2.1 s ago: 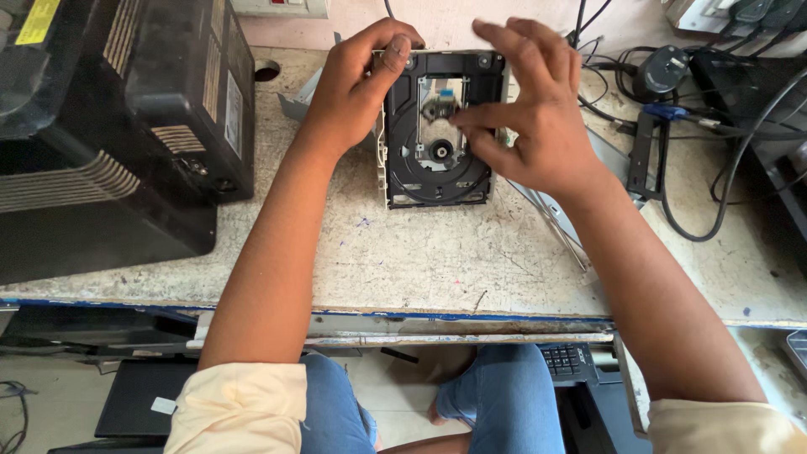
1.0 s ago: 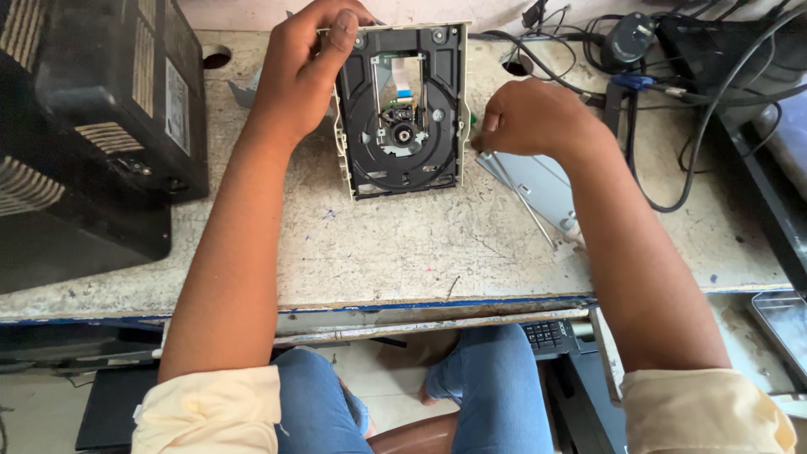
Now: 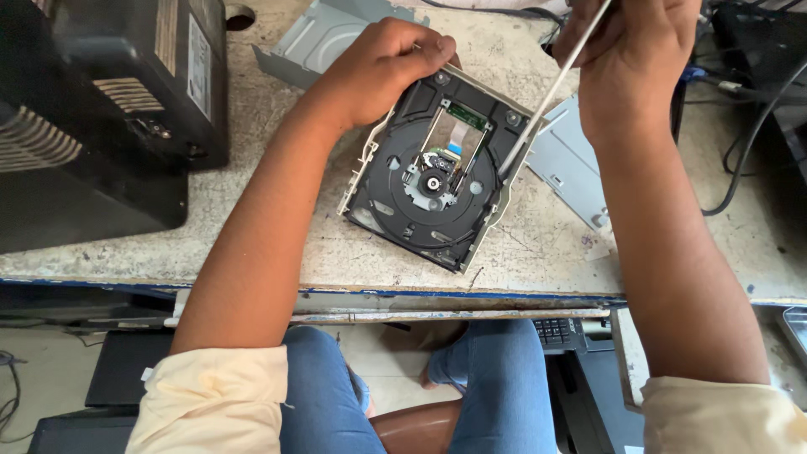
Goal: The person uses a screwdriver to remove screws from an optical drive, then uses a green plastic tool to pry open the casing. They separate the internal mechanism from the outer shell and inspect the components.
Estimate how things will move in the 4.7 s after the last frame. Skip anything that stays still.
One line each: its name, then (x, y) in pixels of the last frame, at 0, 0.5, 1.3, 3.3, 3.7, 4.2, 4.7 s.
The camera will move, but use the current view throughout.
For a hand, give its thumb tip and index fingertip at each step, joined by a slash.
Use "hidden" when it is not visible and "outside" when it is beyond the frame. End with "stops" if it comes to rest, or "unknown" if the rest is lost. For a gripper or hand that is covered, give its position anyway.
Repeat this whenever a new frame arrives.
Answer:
open optical drive mechanism: (440, 168) (445, 189) (442, 217) stops
long screwdriver with green handle: (590, 30) (552, 39) (513, 69) hidden (492, 86) (485, 90) (482, 90)
left hand: (448, 50)/(443, 57) (462, 61)/(468, 82) (471, 131)/(468, 128) (461, 138)/(461, 130) (461, 138)/(460, 130) stops
right hand: outside/(601, 8) outside/(574, 12) (563, 22)/(529, 57) unknown

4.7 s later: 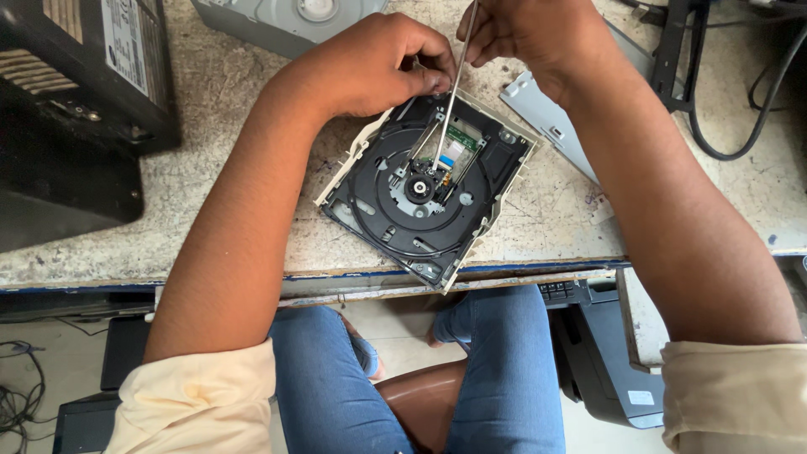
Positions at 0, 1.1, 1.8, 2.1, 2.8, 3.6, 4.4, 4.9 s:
left hand: (439, 88)/(447, 81) (450, 99)/(452, 91) (448, 116)/(450, 106) (448, 107)/(455, 98) (447, 117)/(453, 109) (444, 118)/(452, 108) (440, 119)/(447, 111) (443, 110)/(448, 101)
right hand: outside/(478, 19) outside outside outside outside outside outside outside

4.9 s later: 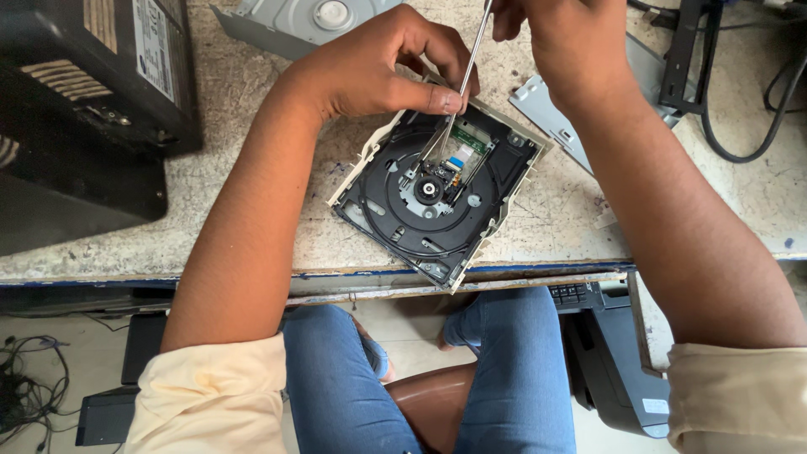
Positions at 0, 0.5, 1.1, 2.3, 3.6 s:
long screwdriver with green handle: (480, 33) (477, 34) (475, 34) (473, 40) (471, 51)
left hand: (455, 113)/(460, 105) (451, 112)/(441, 105) (450, 111)/(443, 108) (448, 123)/(444, 120) (452, 117)/(443, 124)
right hand: outside outside outside/(494, 4) outside/(492, 21) outside/(494, 33)

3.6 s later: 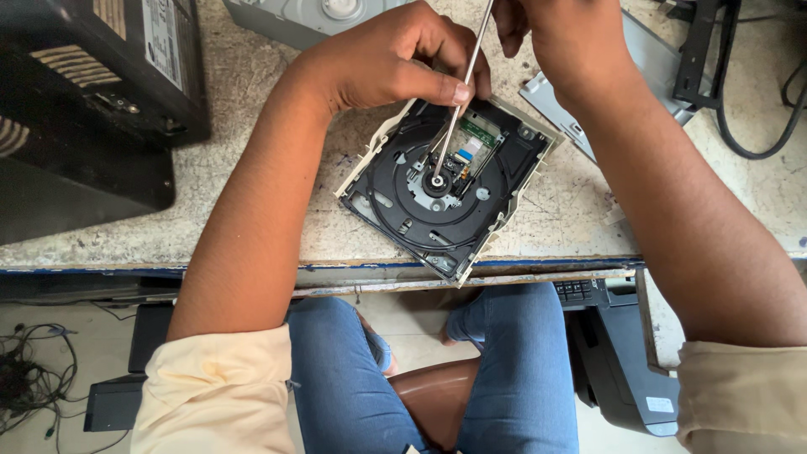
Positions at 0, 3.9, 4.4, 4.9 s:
left hand: (462, 102)/(452, 109) (442, 106)/(470, 75) stops
right hand: outside/(506, 14) outside/(491, 8) outside/(490, 11) unknown

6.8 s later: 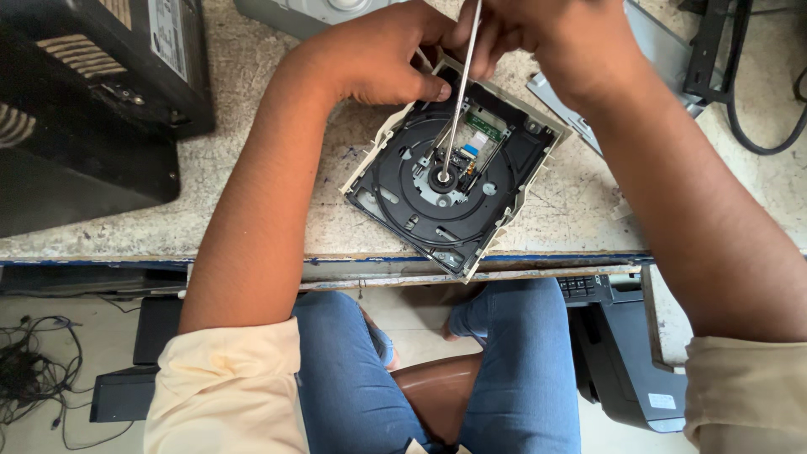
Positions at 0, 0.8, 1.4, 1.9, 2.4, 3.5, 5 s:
long screwdriver with green handle: (474, 33) (461, 44) (458, 41) (462, 40) (461, 39) (463, 39) (460, 33)
left hand: (444, 95)/(466, 60) (440, 94)/(443, 75) (438, 95)/(440, 78) (440, 94)/(440, 78) (439, 93)/(435, 80) (439, 92)/(436, 78) (439, 92)/(445, 68)
right hand: outside/(482, 27) (463, 13)/(452, 44) (462, 8)/(450, 43) (461, 9)/(448, 39) (464, 4)/(450, 30) (467, 1)/(450, 26) outside/(448, 11)

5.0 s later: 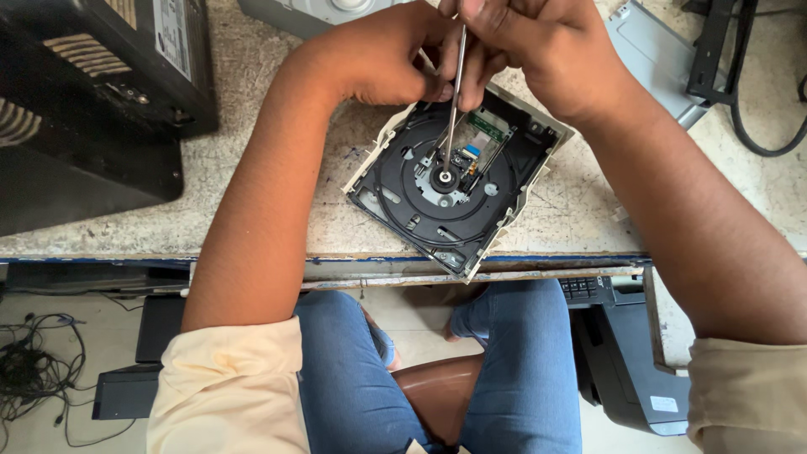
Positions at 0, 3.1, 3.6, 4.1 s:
open optical drive mechanism: (454, 172) hidden hidden (495, 88)
long screwdriver with green handle: (463, 38) hidden hidden (623, 31)
right hand: outside/(451, 17) outside outside outside

